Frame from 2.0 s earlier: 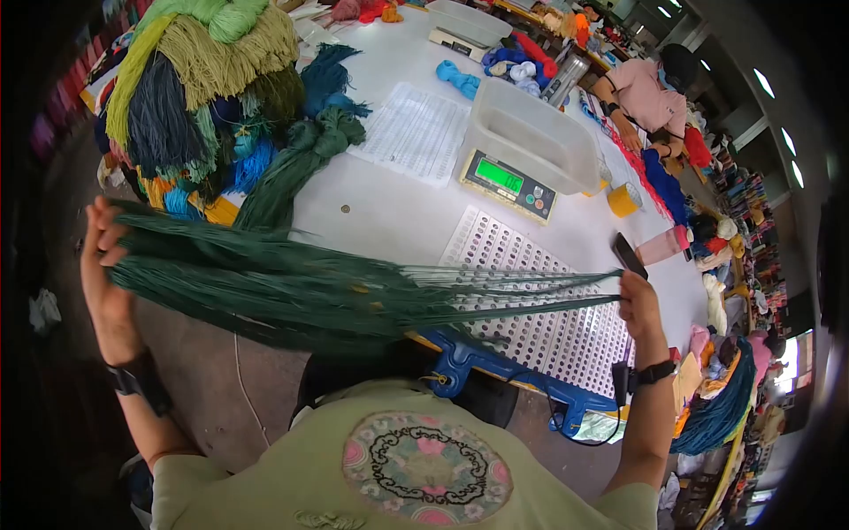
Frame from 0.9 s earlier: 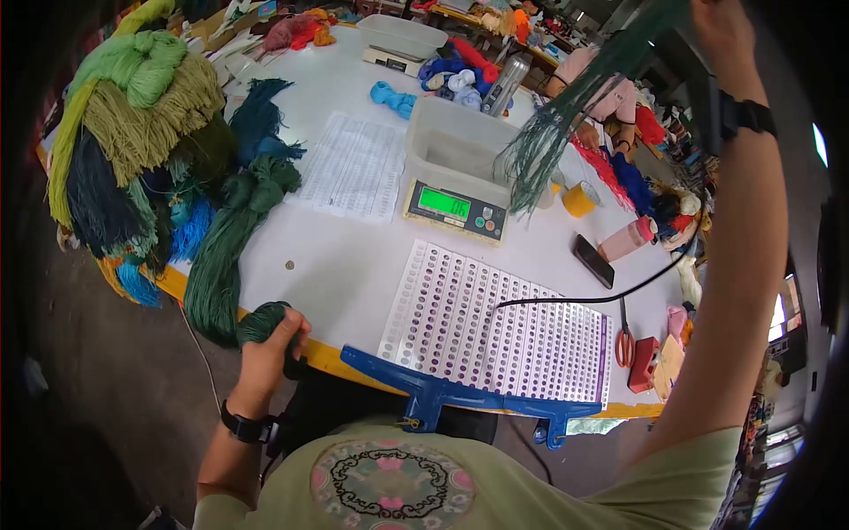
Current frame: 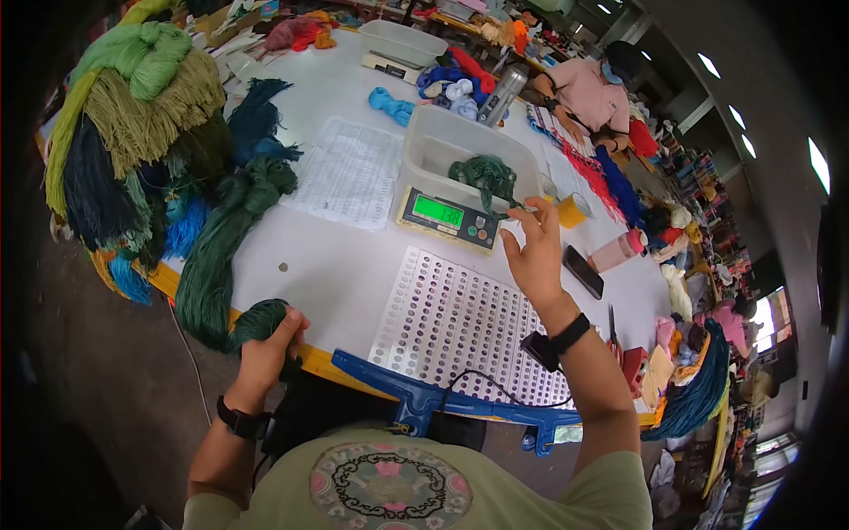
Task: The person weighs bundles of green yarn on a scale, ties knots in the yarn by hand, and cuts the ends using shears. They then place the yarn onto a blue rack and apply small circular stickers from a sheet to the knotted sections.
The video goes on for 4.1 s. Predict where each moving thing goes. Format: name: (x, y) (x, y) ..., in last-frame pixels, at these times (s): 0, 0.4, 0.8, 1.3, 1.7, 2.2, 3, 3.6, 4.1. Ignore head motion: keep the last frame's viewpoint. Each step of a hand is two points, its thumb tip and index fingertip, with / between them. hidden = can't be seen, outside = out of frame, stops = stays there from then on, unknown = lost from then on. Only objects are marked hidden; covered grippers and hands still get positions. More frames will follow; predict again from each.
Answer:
thick dark green yarn hank: (259, 322) (258, 323) (256, 368) (325, 320) (327, 318) (334, 310) (335, 311) (352, 349) (344, 337)
thin bunch of dark green yarn strands: (484, 176) (483, 178) (604, 247) (420, 337) (427, 343) (430, 344) (432, 346) (452, 348) (416, 385)
left hand: (295, 313)/(299, 323) (294, 317)/(299, 327) (241, 326)/(264, 323) (384, 312)/(405, 291) (392, 310)/(407, 299) (395, 303)/(409, 293) (392, 298)/(409, 293) (349, 290)/(368, 325) (307, 283)/(396, 286)
right hand: (507, 234)/(513, 214) (499, 225)/(505, 208) (708, 240)/(696, 232) (414, 314)/(394, 305) (422, 312)/(407, 311) (423, 309)/(411, 307) (433, 295)/(422, 293) (469, 262)/(452, 273) (393, 329)/(390, 315)

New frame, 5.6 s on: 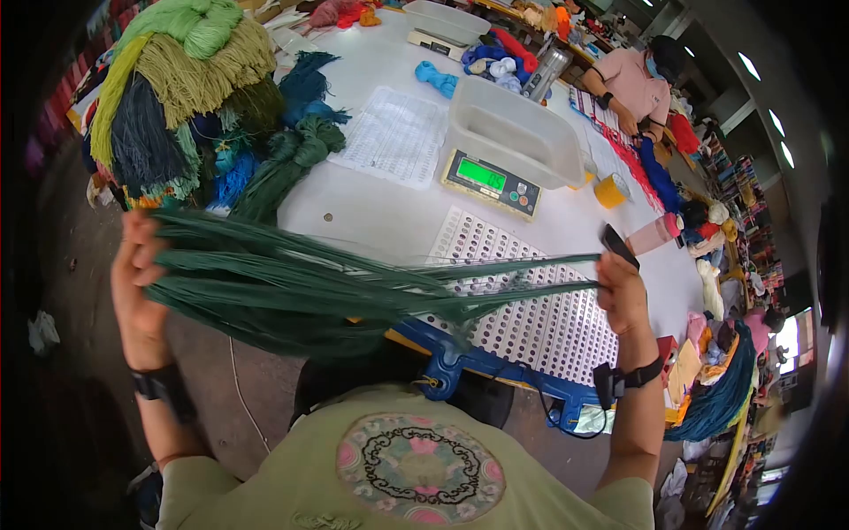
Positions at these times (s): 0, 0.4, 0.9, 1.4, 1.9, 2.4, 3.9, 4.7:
thick dark green yarn hank: (232, 272) (183, 274) (179, 280) (278, 255) (323, 246) (320, 243) (308, 269) (395, 263)
thin bunch of dark green yarn strands: (517, 281) (525, 288) (500, 293) (507, 290) (580, 130) (506, 115) (638, 214) (453, 324)
left hand: (128, 223)/(136, 219) (86, 240)/(91, 231) (133, 235)/(144, 230) (303, 239)/(317, 253) (361, 240)/(365, 249) (357, 237)/(362, 244) (302, 224)/(329, 229) (358, 205)/(449, 210)
right hand: (606, 254)/(601, 266) (657, 271)/(656, 281) (518, 227)/(526, 228) (532, 212)/(537, 214) unknown

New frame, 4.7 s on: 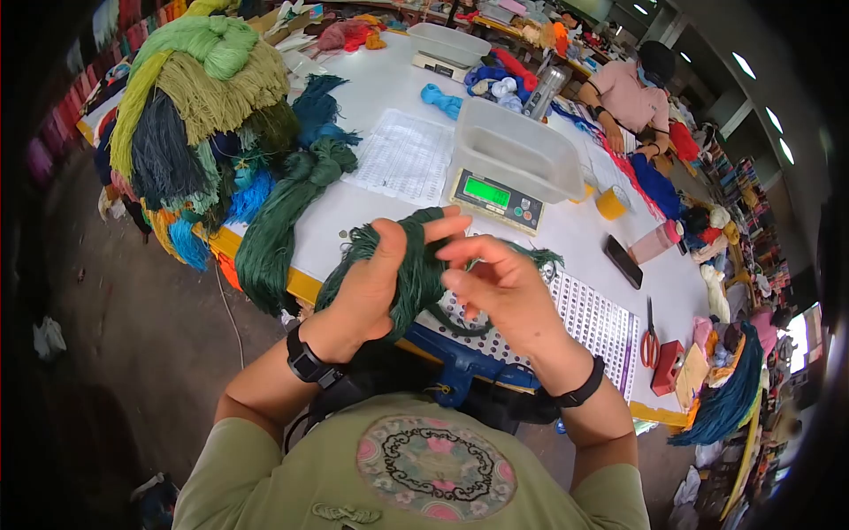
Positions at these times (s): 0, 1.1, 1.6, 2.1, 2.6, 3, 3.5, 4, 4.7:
thick dark green yarn hank: (411, 269) (242, 277) (157, 312) (316, 263) (330, 264) (332, 263) (330, 265) (322, 275) (419, 263)
thin bunch of dark green yarn strands: (464, 322) (503, 295) (564, 310) (607, 109) (511, 146) (519, 153) (518, 155) (592, 197) (481, 287)
left hand: (380, 216)/(459, 222) (162, 216)/(163, 231) (97, 274)/(102, 267) (347, 256)/(352, 270) (361, 259)/(365, 273) (363, 260)/(365, 272) (362, 261)/(364, 272) (319, 238)/(345, 245) (435, 232)/(466, 233)
right hand: (448, 278)/(447, 264) (587, 268)/(590, 279) (658, 269)/(655, 277) (717, 3)/outside (532, 165)/(539, 162) (537, 218)/(541, 192) (527, 206)/(530, 184) (702, 229)/(691, 239) (458, 265)/(459, 259)

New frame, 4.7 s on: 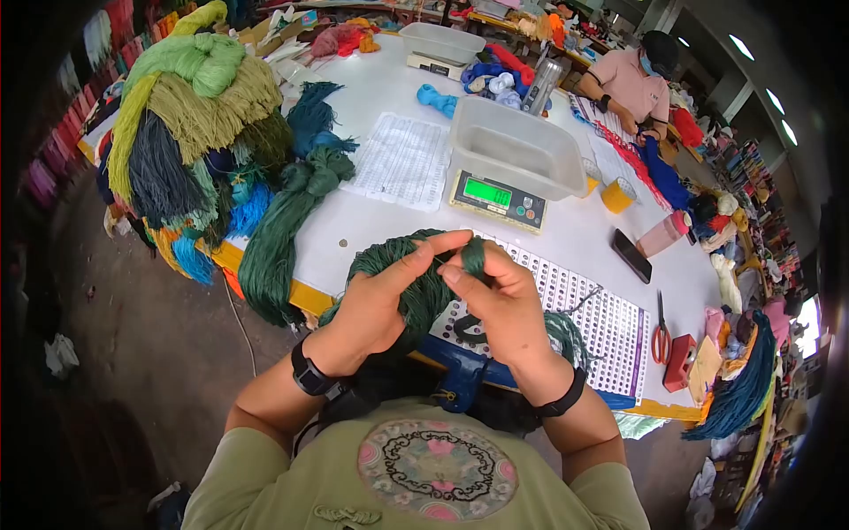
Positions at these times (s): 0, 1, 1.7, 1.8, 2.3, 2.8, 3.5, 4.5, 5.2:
thick dark green yarn hank: (411, 276) (381, 272) (403, 283) (398, 280) (253, 291) (178, 331) (262, 305) (377, 279) (378, 288)
thin bunch of dark green yarn strands: (475, 298) (454, 316) (446, 322) (447, 321) (505, 303) (572, 319) (576, 105) (528, 163) (528, 163)
left hand: (424, 244)/(459, 242) (336, 215)/(420, 226) (389, 238)/(445, 246) (402, 244)/(445, 245) (163, 236)/(170, 249) (112, 294)/(120, 293) (239, 281)/(255, 305) (392, 258)/(432, 256) (376, 248)/(425, 253)
right hand: (451, 275)/(453, 269) (445, 269)/(446, 261) (436, 267)/(426, 264) (426, 278)/(417, 268) (592, 262)/(590, 268) (666, 259)/(665, 266) outside (404, 293)/(404, 284) (407, 285)/(407, 286)

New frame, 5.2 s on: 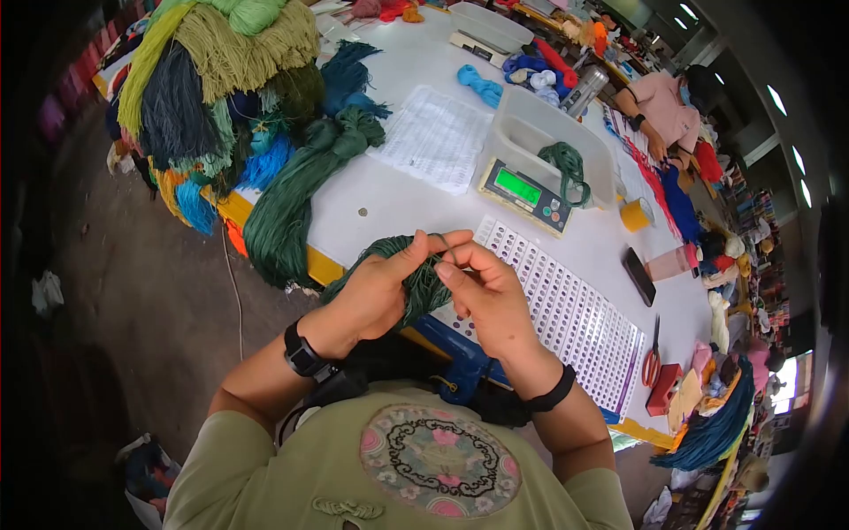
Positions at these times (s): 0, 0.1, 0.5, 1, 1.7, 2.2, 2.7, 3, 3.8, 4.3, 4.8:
thick dark green yarn hank: (411, 272) (411, 272) (395, 264) (289, 298) (275, 303) (305, 312) (399, 274) (470, 291) (431, 275) (431, 250) (445, 254)
thin bunch of dark green yarn strands: (566, 168) (566, 168) (566, 168) (566, 168) (566, 168) (565, 166) (649, 229) (510, 295) (493, 322) (487, 308) (477, 313)
left hand: (419, 229)/(465, 241) (414, 229)/(457, 244) (427, 240)/(456, 244) (247, 263)/(251, 289) (247, 273)/(255, 295) (287, 290)/(301, 317) (350, 219)/(389, 255) (408, 224)/(455, 273) (457, 221)/(503, 248) (473, 248)/(486, 241) (431, 187)/(485, 221)
right hand: (441, 272)/(440, 273) (447, 264)/(443, 264) (439, 258)/(431, 258) (642, 85)/(618, 86) (582, 210)/(585, 195) (567, 216)/(577, 197) (755, 217)/(746, 200) (528, 304)/(503, 322) (466, 293)/(468, 285) (500, 266)/(500, 263) (465, 280)/(474, 274)

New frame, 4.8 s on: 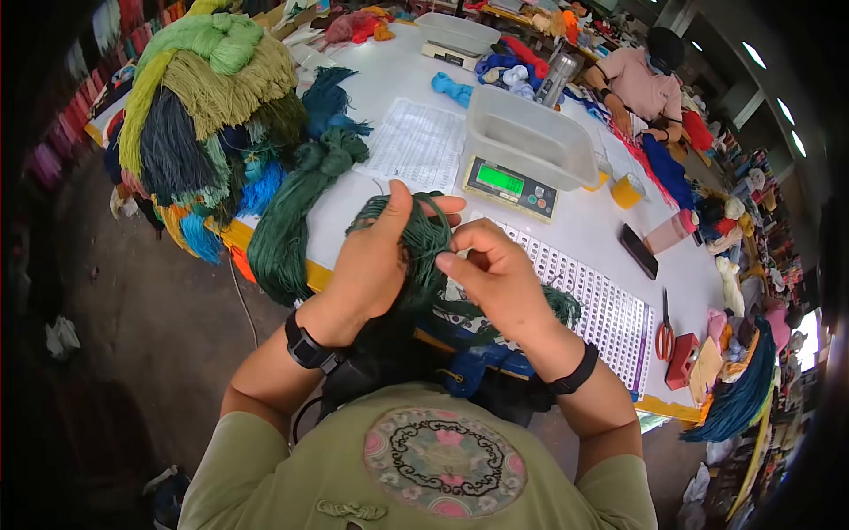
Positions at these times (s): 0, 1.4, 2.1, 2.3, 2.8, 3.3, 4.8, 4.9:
thick dark green yarn hank: (418, 241) (412, 233) (409, 248) (275, 275) (177, 331) (285, 278) (347, 260) (349, 260)
thin bunch of dark green yarn strands: (464, 298) (477, 296) (485, 282) (501, 276) (586, 313) (627, 156) (533, 139) (533, 139)
left hand: (394, 182)/(452, 207) (459, 240)/(462, 236) (408, 261)/(418, 269) (187, 223)/(187, 245) (91, 308)/(92, 310) (280, 266)/(293, 284) (365, 254)/(371, 270) (365, 254)/(370, 270)
right hand: (442, 264)/(451, 258) (472, 240)/(470, 257) (507, 230)/(499, 247) (583, 243)/(581, 254) (677, 283)/(676, 288) (745, 42)/(733, 33) (522, 261)/(530, 259) (524, 259)/(531, 258)

